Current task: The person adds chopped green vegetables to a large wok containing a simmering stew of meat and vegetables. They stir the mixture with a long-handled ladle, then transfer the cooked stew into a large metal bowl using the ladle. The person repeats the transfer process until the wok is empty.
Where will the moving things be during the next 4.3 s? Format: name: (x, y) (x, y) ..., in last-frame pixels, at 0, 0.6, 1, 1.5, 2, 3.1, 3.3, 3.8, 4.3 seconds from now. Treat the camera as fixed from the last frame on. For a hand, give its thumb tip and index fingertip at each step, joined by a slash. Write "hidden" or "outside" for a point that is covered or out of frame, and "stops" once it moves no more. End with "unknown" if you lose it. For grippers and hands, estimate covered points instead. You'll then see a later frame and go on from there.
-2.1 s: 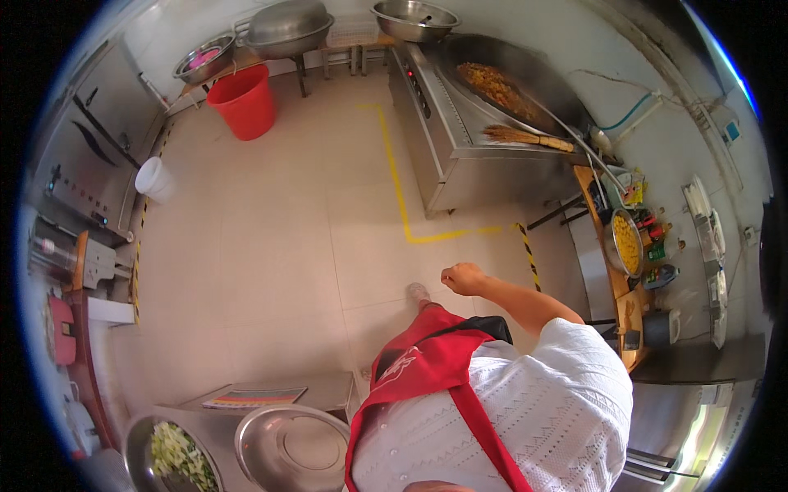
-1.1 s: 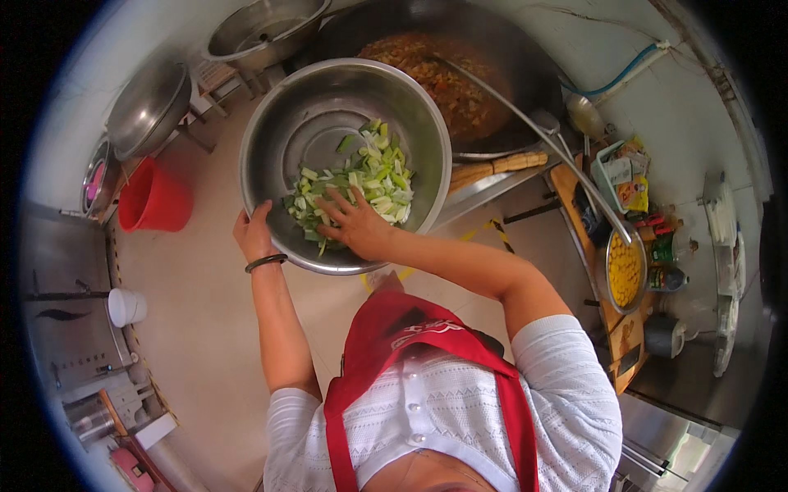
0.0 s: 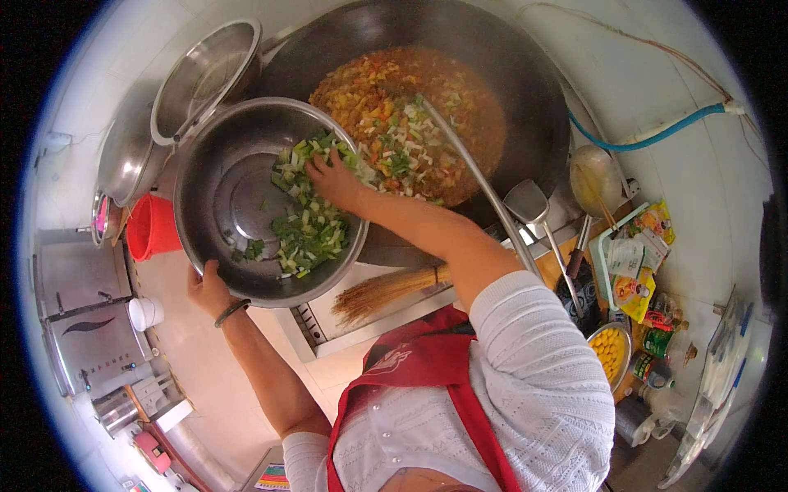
steel bowl of chopped green onions: (271, 203) (263, 273) (254, 339) (233, 463) (248, 465) outside outside outside hidden
left hand: (213, 261)/(202, 249) (234, 325)/(232, 321) (267, 387)/(267, 392) (260, 488)/(258, 482) outside/(270, 487) outside outside outside outside
right hand: (335, 193)/(317, 186) (299, 175)/(288, 168) (246, 312)/(239, 308) (229, 460)/(208, 457) (231, 463)/(226, 457) outside outside outside outside

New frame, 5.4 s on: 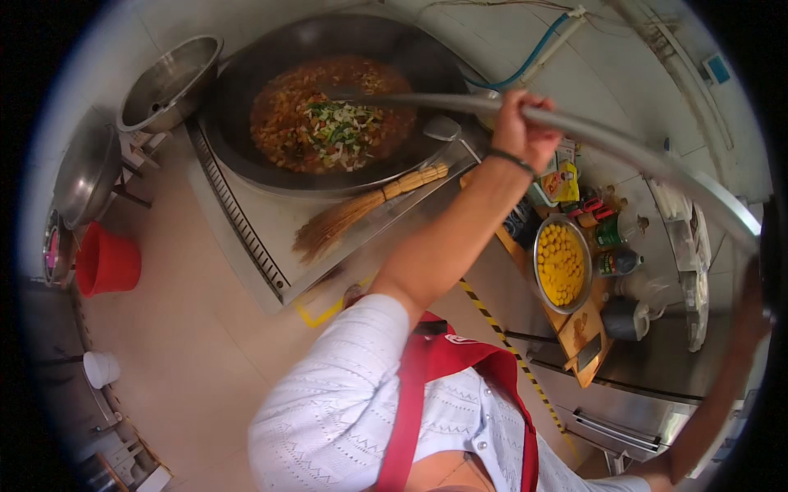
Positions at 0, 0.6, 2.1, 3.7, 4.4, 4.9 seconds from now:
long-handled steel stirring ladle: (554, 119) (437, 79) (482, 81) (453, 65) (385, 199) (443, 175)
left hand: (510, 92)/(518, 103) (388, 77)/(386, 81) (424, 78)/(428, 77) (382, 63)/(388, 66) (389, 174)/(391, 181) (413, 136)/(419, 155)

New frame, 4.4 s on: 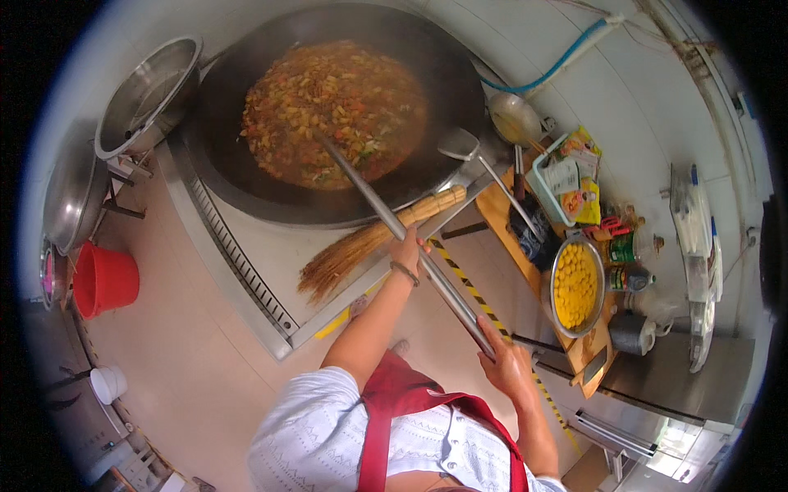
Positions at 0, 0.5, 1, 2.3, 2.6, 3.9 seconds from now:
long-handled steel stirring ladle: (404, 236) (494, 304) (560, 130) (628, 127) (541, 66) (525, 67)
left hand: (415, 224)/(416, 232) (468, 224)/(473, 248) (472, 116)/(477, 114) (573, 80)/(585, 94) (485, 56)/(496, 61) (498, 59)/(506, 65)
right hand: (484, 355)/(485, 317) (625, 437)/(634, 413) unknown

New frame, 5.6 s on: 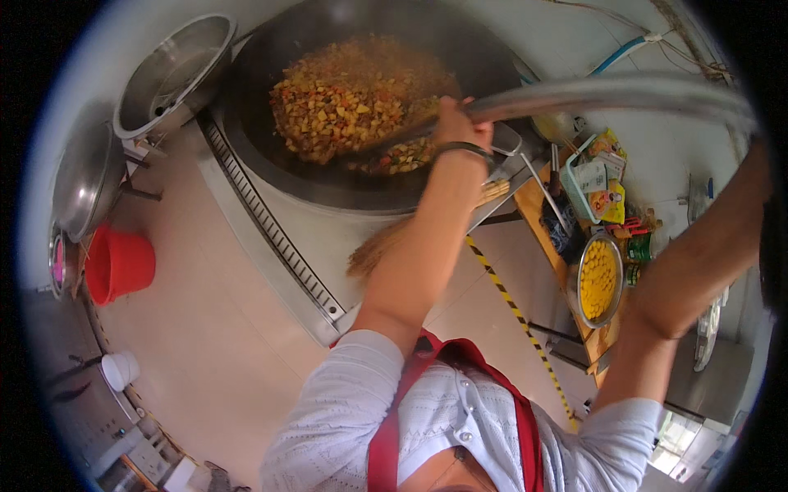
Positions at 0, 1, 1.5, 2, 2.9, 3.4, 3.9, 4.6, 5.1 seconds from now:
long-handled steel stirring ladle: (536, 98) (353, 293) (331, 373) (291, 101) (247, 210) (157, 307) (226, 105) (363, 216) (345, 280)
left hand: (478, 108)/(487, 116) (374, 270)/(368, 274) (362, 361)/(362, 365) (281, 82)/(278, 94) (259, 230)/(256, 237) (237, 230)/(227, 247) (358, 109)/(350, 118) (380, 226)/(371, 235) (388, 272)/(363, 292)

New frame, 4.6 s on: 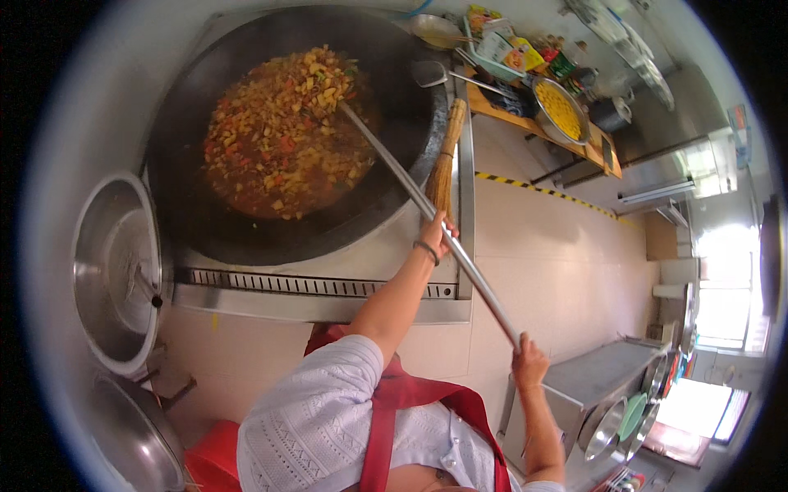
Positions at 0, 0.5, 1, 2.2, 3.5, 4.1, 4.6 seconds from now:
long-handled steel stirring ladle: (431, 215) (561, 255) (543, 234) (509, 276) (532, 120) outside (401, 10)
left hand: (444, 210)/(444, 221) (564, 210)/(558, 234) (479, 187)/(484, 195) (513, 264)/(518, 283) (553, 122)/(556, 129) (492, 116)/(491, 117) (504, 226)/(502, 230)
right hand: (522, 347)/(525, 335) (685, 371)/(689, 359) (735, 364)/(746, 334) (558, 376)/(566, 370) (605, 186)/(605, 183) (527, 33)/(529, 33) (496, 23)/(494, 21)

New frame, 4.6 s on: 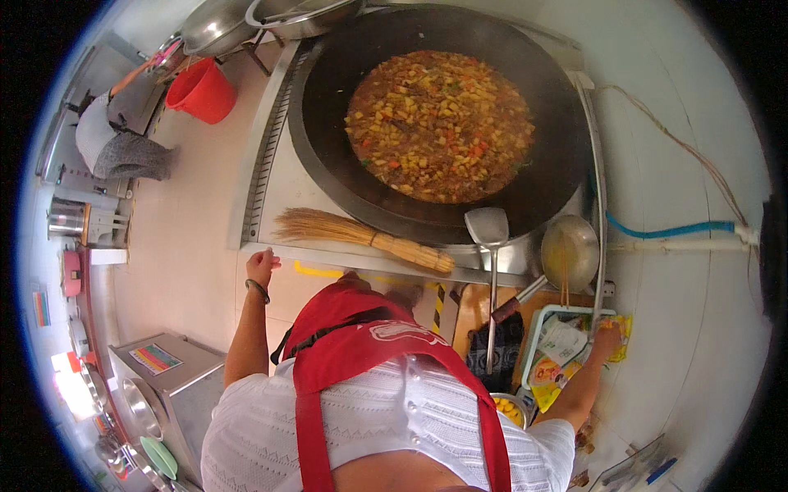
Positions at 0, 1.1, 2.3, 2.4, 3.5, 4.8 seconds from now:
long-handled steel stirring ladle: (600, 197) outside hidden hidden hidden hidden
large empty steel basin: (305, 15) outside (221, 251) (225, 262) hidden hidden
wire mesh skimmer with steel handle: (302, 10) (297, 14) (318, 319) (329, 368) outside hidden
left hand: (269, 248)/(273, 253) (265, 21)/(279, 19) (227, 315)/(238, 316) (231, 323)/(244, 322) outside outside
right hand: (607, 324)/(611, 322) (260, 20)/(269, 14) outside outside outside outside

